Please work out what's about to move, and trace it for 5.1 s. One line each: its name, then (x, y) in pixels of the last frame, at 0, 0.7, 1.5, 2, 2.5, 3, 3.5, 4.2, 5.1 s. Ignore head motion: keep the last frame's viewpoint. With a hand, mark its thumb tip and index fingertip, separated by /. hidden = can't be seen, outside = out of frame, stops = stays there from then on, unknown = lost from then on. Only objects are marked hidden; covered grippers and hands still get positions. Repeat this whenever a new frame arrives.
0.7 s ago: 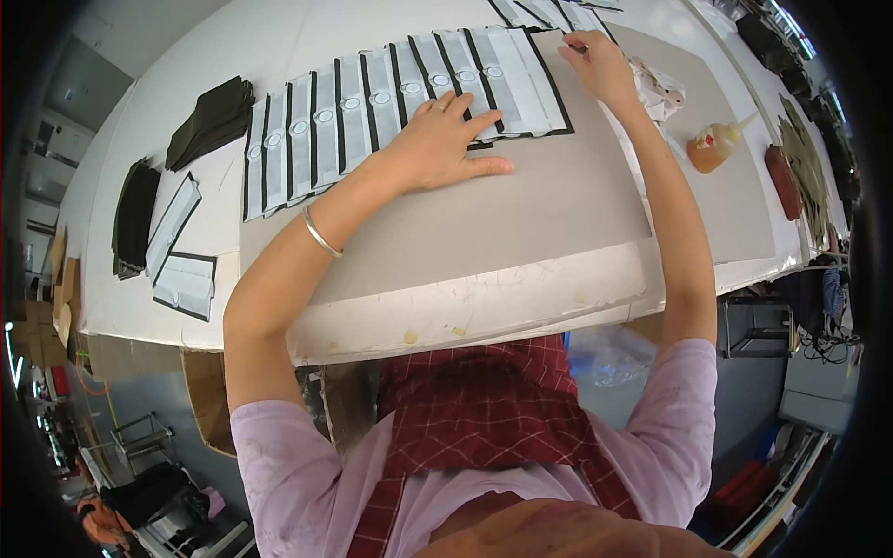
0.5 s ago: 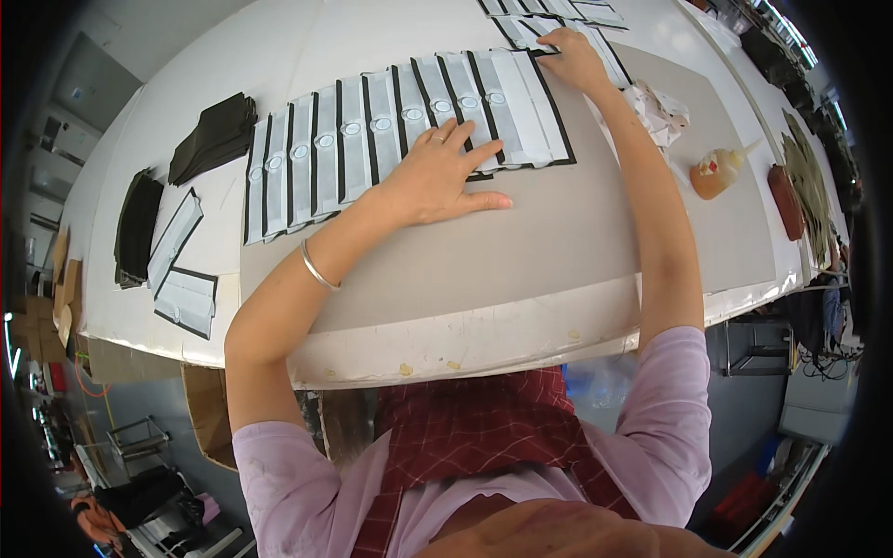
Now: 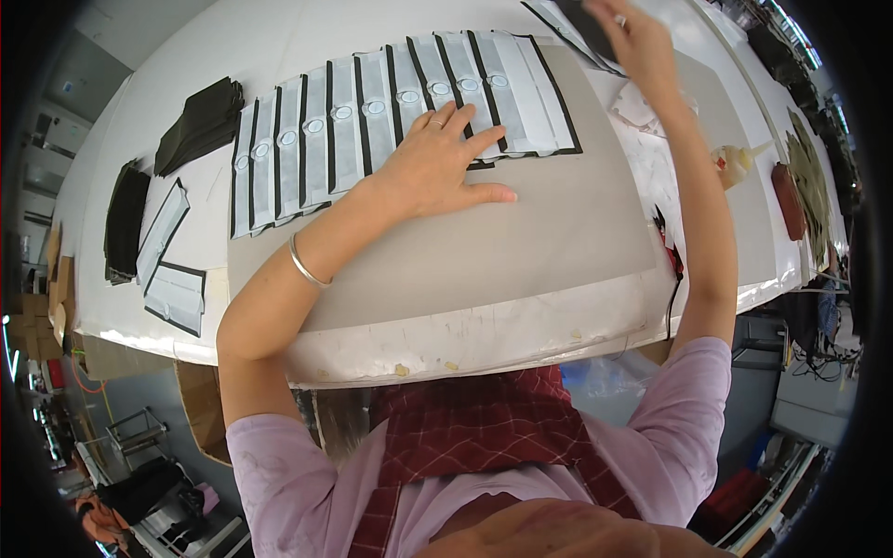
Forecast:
pale blue panel with black edges: hidden hidden hidden (638, 103) (602, 85) (574, 91) (574, 91) (580, 96) (566, 96)
pale blue panel with dark backing: (589, 31) (603, 42) stops
left hand: (505, 199)/(498, 130) (513, 175)/(497, 113) (536, 143)/(530, 105) (577, 68)/(550, 59) (559, 61)/(544, 59) (567, 165)/(556, 117) (568, 180)/(556, 122) (570, 188)/(559, 125) (569, 188)/(559, 124)
right hand: (595, 15)/(591, 7) (563, 127)/(558, 112) outside (631, 9)/outside (604, 64)/(603, 44) (574, 71)/(582, 41) (548, 27)/(554, 20) (539, 36)/(555, 19) (507, 20)/(509, 20)

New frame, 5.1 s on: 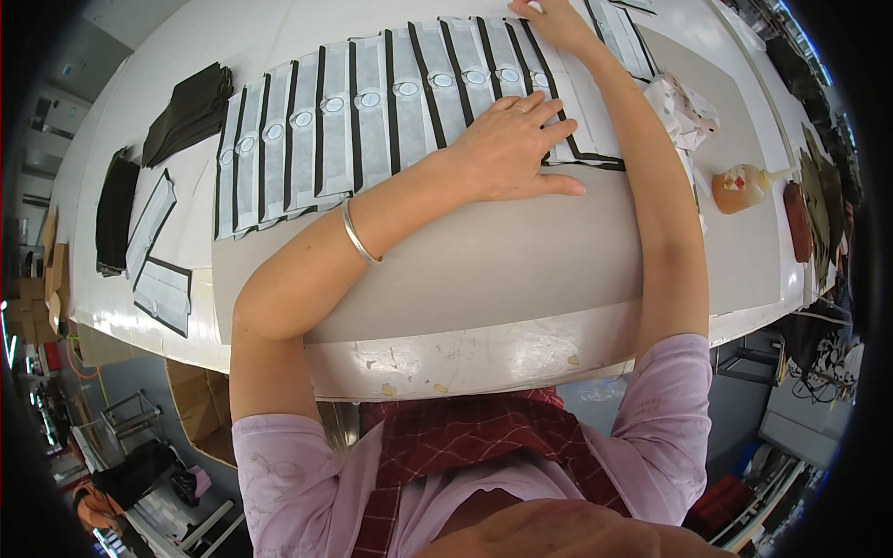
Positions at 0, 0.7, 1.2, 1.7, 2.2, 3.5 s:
grey cardboard sheet: (453, 244) (453, 244) (422, 219) (429, 121) (414, 113) (303, 132)
pale blue panel with black edges: (575, 89) (576, 83) (570, 81) (555, 29) (542, 20) hidden
row of overlapping pale blue panels: (402, 100) (402, 100) (372, 103) (383, 38) (367, 37) (365, 53)
left hand: (576, 194)/(569, 123) (552, 202)/(562, 121) (380, 243)/(345, 166) (378, 128)/(352, 79) (374, 120)/(351, 70) (253, 129)/(242, 131)
right hand: (515, 6)/(518, 6) (604, 153)/(594, 109) (519, 176)/(512, 127) (501, 82)/(493, 50) (503, 64)/(500, 39) (213, 66)/(243, 52)

